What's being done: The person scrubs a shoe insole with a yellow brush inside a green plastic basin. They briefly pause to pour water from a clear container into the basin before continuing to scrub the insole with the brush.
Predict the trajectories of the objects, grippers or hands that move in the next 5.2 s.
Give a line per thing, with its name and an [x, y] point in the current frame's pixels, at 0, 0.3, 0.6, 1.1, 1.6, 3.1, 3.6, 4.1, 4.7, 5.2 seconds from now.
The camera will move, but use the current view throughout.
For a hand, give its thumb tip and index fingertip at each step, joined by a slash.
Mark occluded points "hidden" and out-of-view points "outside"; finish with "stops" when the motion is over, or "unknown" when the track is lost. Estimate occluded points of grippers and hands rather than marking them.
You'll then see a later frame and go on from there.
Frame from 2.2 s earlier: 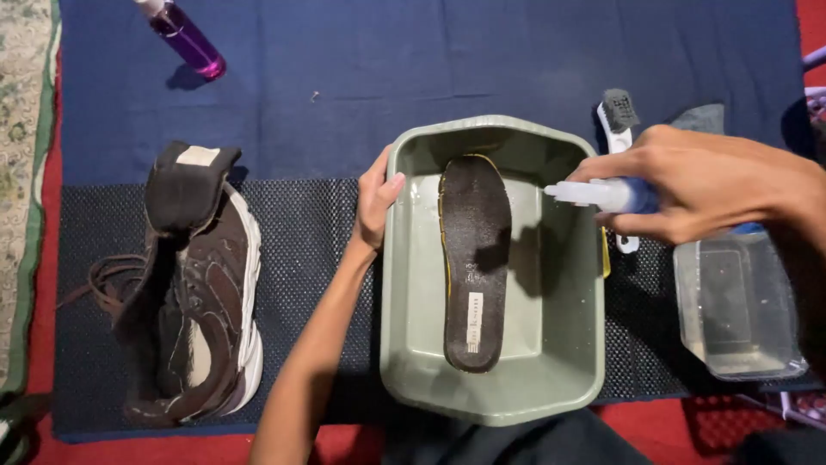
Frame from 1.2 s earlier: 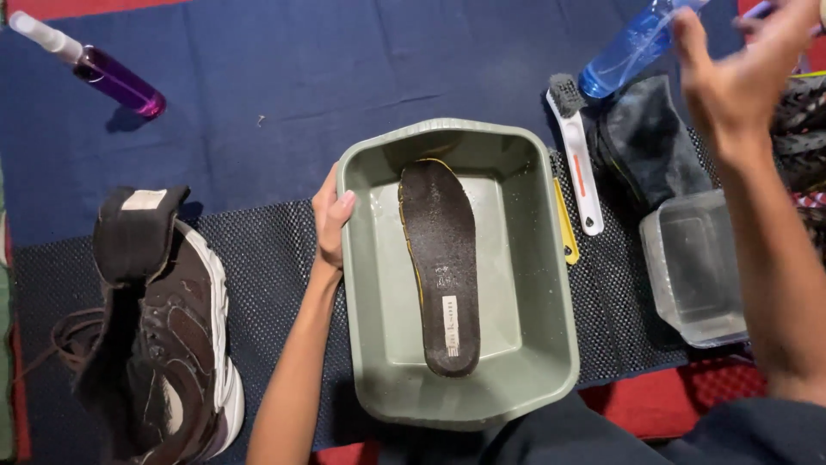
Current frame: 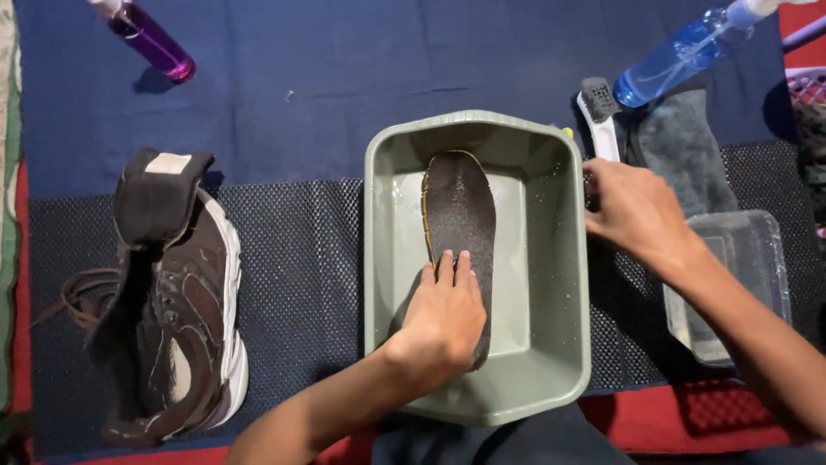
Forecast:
yellow brush: [578, 152] [596, 165] [622, 120] [486, 222] [486, 189] [509, 217] [505, 214] [490, 164] [493, 206] [488, 229]
dark shoe insole: [461, 256] [460, 258] [462, 257] [458, 258] [461, 258] [458, 260] [458, 260] [459, 261] [452, 256] [462, 277]
left hand: [464, 321]/[473, 271] [459, 337]/[473, 275] [461, 326]/[473, 275] [464, 320]/[469, 276] [464, 315]/[464, 283] [465, 359]/[456, 326] [467, 356]/[457, 330] [459, 359]/[461, 348] [467, 345]/[462, 327] [464, 298]/[470, 257]
right hand: [576, 209]/[582, 180] [612, 183]/[599, 148] [659, 156]/[641, 107] [508, 233]/[477, 222] [508, 205]/[478, 186] [513, 233]/[477, 228] [512, 221]/[480, 211] [511, 185]/[479, 165] [512, 210]/[472, 206] [508, 229]/[471, 228]

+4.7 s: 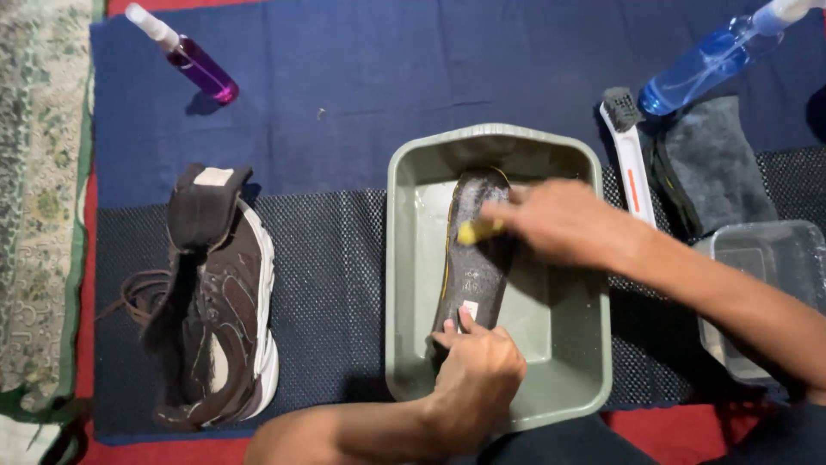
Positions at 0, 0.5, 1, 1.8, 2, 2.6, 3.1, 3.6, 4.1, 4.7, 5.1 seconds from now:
yellow brush: [506, 220] [506, 242] [503, 230] [545, 203] [547, 193] [533, 203] [523, 192] [498, 227] [495, 241] [529, 216] [529, 257]
dark shoe insole: [472, 269] [482, 289] [482, 286] [477, 289] [478, 289] [479, 287] [479, 288] [478, 285] [471, 274] stops
left hand: [486, 356]/[481, 338] [483, 309]/[489, 270] [473, 311]/[480, 281] [471, 339]/[477, 288] [472, 343]/[478, 288] [474, 342]/[479, 288] [474, 345]/[478, 287] [491, 332]/[491, 304] [475, 361]/[487, 304] [480, 348]/[490, 334] [477, 344]/[491, 330]
right hand: [529, 224]/[490, 220] [526, 242]/[490, 241] [529, 234]/[485, 227] [545, 214]/[519, 203] [548, 197]/[537, 196] [550, 208]/[521, 200] [538, 198]/[515, 188] [517, 233]/[482, 222] [507, 240]/[469, 245] [541, 224]/[496, 221] [538, 272]/[499, 268]

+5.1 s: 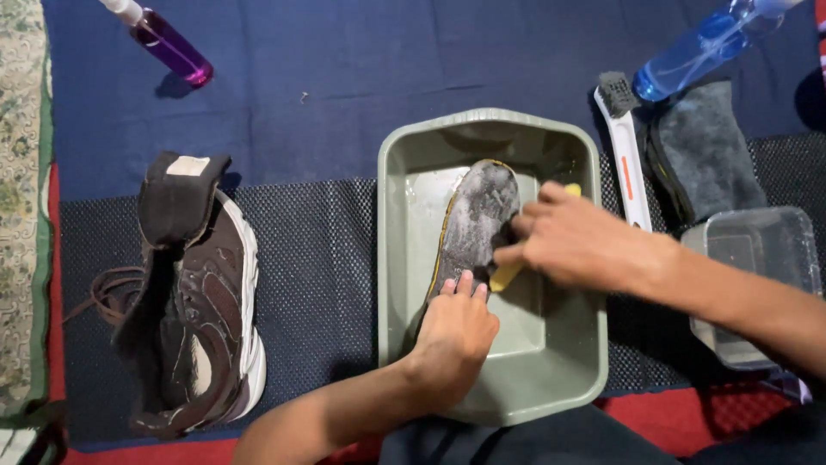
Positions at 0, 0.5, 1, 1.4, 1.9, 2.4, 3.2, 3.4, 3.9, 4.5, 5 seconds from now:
yellow brush: [527, 243] [532, 219] [529, 205] [522, 209] [502, 218] [497, 261] [539, 213] [524, 249] [534, 229] [548, 182] [540, 189]
left hand: [472, 332]/[486, 318] [461, 365]/[488, 314] [452, 372]/[488, 318] [456, 371]/[489, 319] [460, 349]/[486, 322] [475, 325]/[486, 347] [463, 355]/[480, 349] [468, 341]/[479, 347] [466, 352]/[480, 334] [462, 362]/[480, 343] [460, 342]/[477, 330]
right hand: [536, 259]/[495, 255] [539, 237]/[501, 226] [529, 216]/[496, 209] [536, 219]/[511, 209] [527, 232]/[486, 209] [511, 254]/[472, 259] [550, 230]/[508, 224] [534, 264]/[505, 268] [550, 257]/[504, 243] [562, 199]/[515, 190] [556, 206]/[512, 194]

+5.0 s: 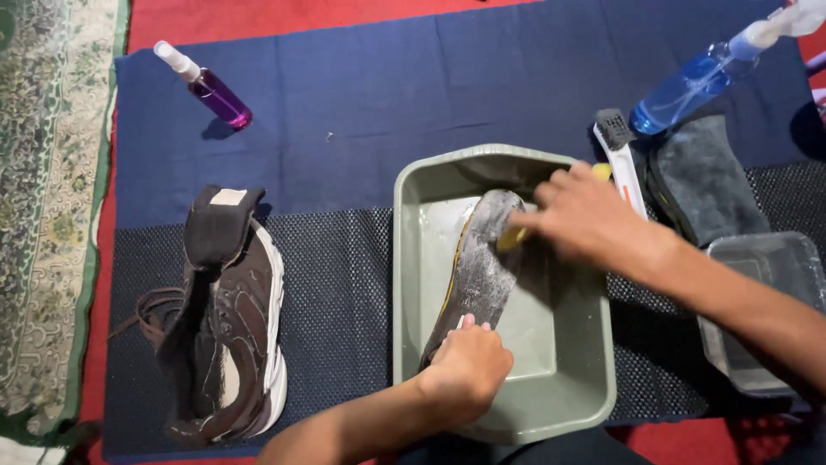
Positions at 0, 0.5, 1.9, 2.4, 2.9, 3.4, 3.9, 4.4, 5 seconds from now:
yellow brush: [542, 216] [525, 220] [507, 251] [505, 233] [532, 241] [529, 254] [523, 255] [526, 233] [491, 214]
left hand: [471, 363]/[488, 353] [471, 369]/[489, 362] [474, 369]/[492, 360] [471, 357]/[489, 372] [476, 315]/[467, 293] [474, 319]/[465, 317] [462, 322]/[459, 324] [461, 323]/[458, 321] [471, 346]/[468, 335]
right hand: [557, 231]/[515, 220] [540, 236]/[501, 221] [530, 256]/[482, 247] [533, 249]/[485, 227] [550, 251]/[505, 238] [550, 270]/[498, 258] [538, 267]/[497, 263] [540, 242]/[499, 228] [503, 226]/[470, 205]

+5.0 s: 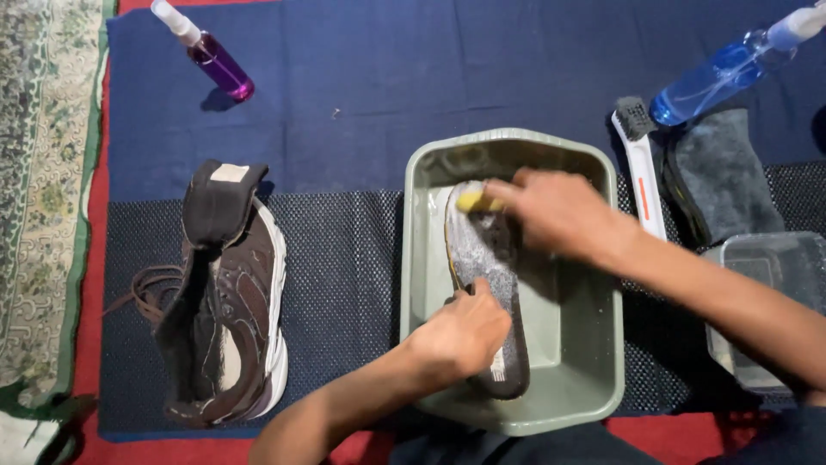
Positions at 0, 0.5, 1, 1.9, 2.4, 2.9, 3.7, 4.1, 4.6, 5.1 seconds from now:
yellow brush: [506, 201] [497, 236] [515, 261] [519, 213] [499, 195] [496, 229] [562, 232] [665, 248] [610, 240] [610, 240]
gray cleaning cloth: [723, 176] [723, 176] [723, 176] [723, 176] [723, 176] [723, 176] [723, 176] [723, 176] [723, 176] [709, 147]
left hand: [478, 335]/[475, 323] [477, 328]/[481, 330] [482, 346]/[482, 341] [488, 330]/[477, 320] [486, 337]/[481, 318] [492, 337]/[481, 340] [491, 284]/[469, 266] [489, 162]/[492, 138] [631, 123]/[648, 103] [732, 217]/[759, 201]
right hand: [518, 215]/[484, 192] [529, 244]/[467, 231] [543, 254]/[487, 260] [543, 223]/[501, 209] [529, 206]/[482, 184] [532, 237]/[487, 221] [609, 253]/[581, 230] [693, 265]/[687, 240] [701, 266]/[709, 253] outside

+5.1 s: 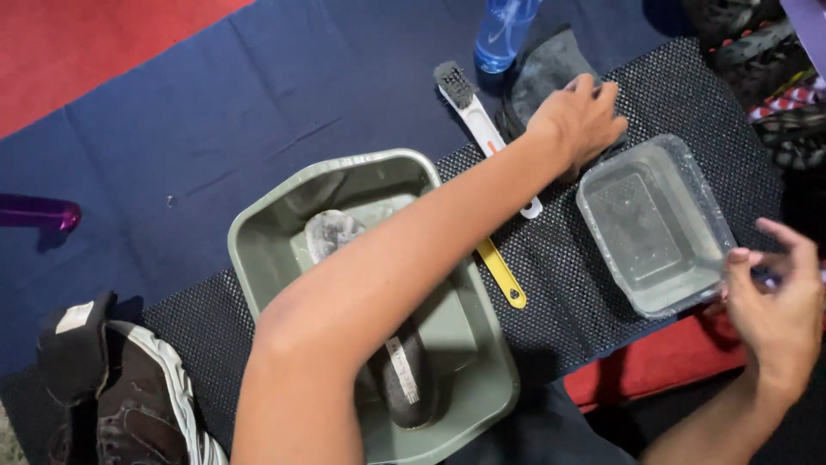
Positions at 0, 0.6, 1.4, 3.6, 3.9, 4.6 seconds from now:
blue spray bottle: [505, 28] [505, 28] [505, 28] hidden hidden [397, 30]
gray cleaning cloth: [552, 80] [548, 253] [540, 276] [540, 276] [540, 276] [608, 259]
clear plastic container: [658, 226] [660, 225] [635, 173] [528, 90] stops
left hand: [591, 151]/[612, 123] [550, 366]/[564, 326] [558, 118]/[557, 121] unknown
right hand: [738, 249]/[764, 223] [746, 237]/[726, 239] [715, 181]/[691, 199] [603, 92]/[588, 126] [624, 140]/[619, 135] [654, 248]/[690, 217]

